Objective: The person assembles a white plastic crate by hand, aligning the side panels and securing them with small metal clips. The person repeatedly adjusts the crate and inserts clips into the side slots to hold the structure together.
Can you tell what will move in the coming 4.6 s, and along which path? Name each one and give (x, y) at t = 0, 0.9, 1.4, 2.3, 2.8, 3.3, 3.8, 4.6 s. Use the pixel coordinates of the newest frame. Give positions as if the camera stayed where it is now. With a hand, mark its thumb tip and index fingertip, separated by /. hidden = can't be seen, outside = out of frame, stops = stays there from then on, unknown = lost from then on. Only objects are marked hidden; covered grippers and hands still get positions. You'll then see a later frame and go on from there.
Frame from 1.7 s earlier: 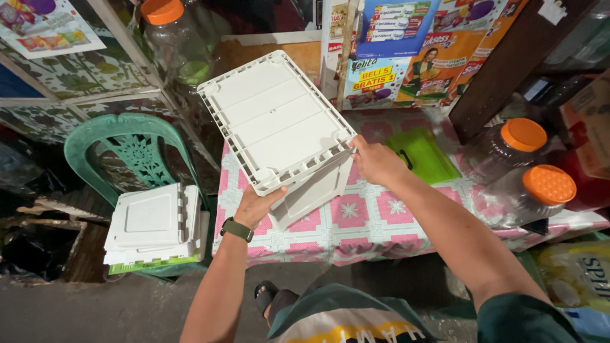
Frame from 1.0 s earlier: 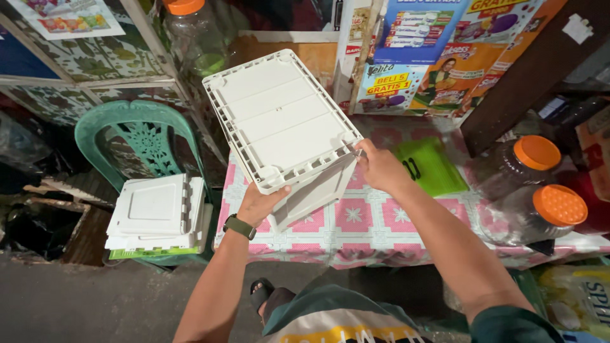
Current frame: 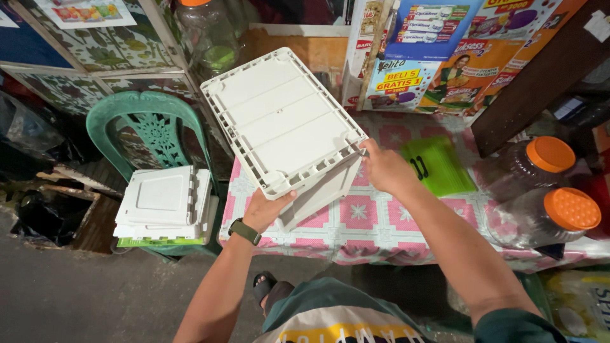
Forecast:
small metal clip tool: (363, 152) (363, 151) (364, 152) (358, 159) (355, 162) (355, 153) (356, 163) (357, 149)
right hand: (365, 160)/(364, 146) (364, 158)/(364, 144) (364, 158)/(364, 145) (363, 158)/(369, 148) (351, 161)/(353, 168) (349, 153)/(349, 163) (351, 160)/(349, 165) (354, 148)/(352, 157)

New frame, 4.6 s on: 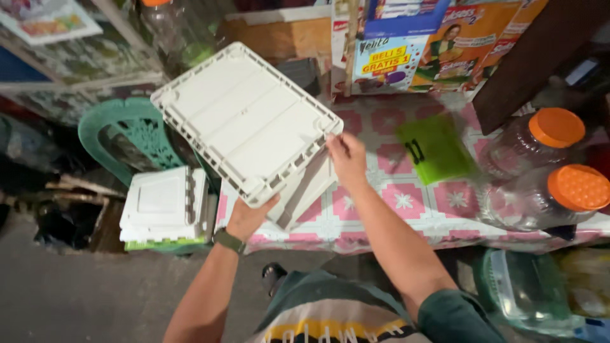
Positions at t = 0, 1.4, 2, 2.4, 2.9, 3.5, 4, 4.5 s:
white plastic crate: (254, 132) (261, 125) (259, 127) (256, 119) (262, 127) (256, 132) (270, 128) (270, 127)
small metal clip tool: (335, 139) (355, 125) (353, 140) (355, 138) (350, 148) (333, 178) (333, 191) (341, 177)
left hand: (279, 196)/(275, 186) (242, 160)/(237, 155) (239, 161)/(235, 161) (241, 165)/(232, 154) (231, 154)/(228, 149) (219, 156)/(212, 143) (218, 141)/(204, 124) (332, 189)/(353, 149)
right hand: (331, 138)/(332, 148) (345, 128)/(343, 116) (335, 150)/(342, 128) (338, 148)/(342, 128) (329, 157)/(337, 137) (310, 187)/(322, 173) (308, 196)/(324, 184) (321, 183)/(331, 170)

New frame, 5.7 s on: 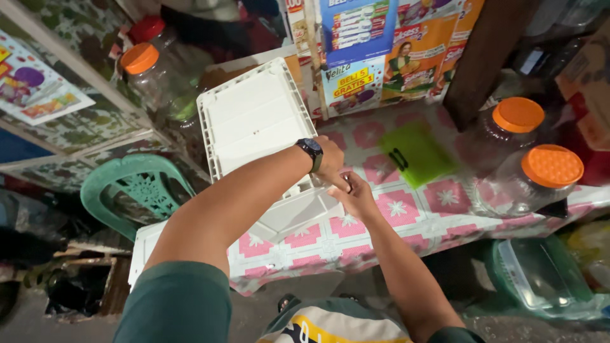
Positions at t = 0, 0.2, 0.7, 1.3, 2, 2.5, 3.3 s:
small metal clip tool: (346, 182) (350, 184) (342, 199) (335, 188) (334, 189) (337, 190) (336, 184)
left hand: (344, 194)/(324, 174) (338, 191)/(324, 174) (344, 182)/(332, 171) (339, 182)/(331, 175) (336, 182)/(330, 174) (339, 181)/(333, 174) (335, 190)/(332, 174)
right hand: (331, 192)/(336, 181) (332, 190)/(340, 183) (340, 206)/(335, 198) (336, 195)/(327, 194) (336, 195)/(328, 196) (335, 194)/(329, 197) (339, 190)/(334, 195)

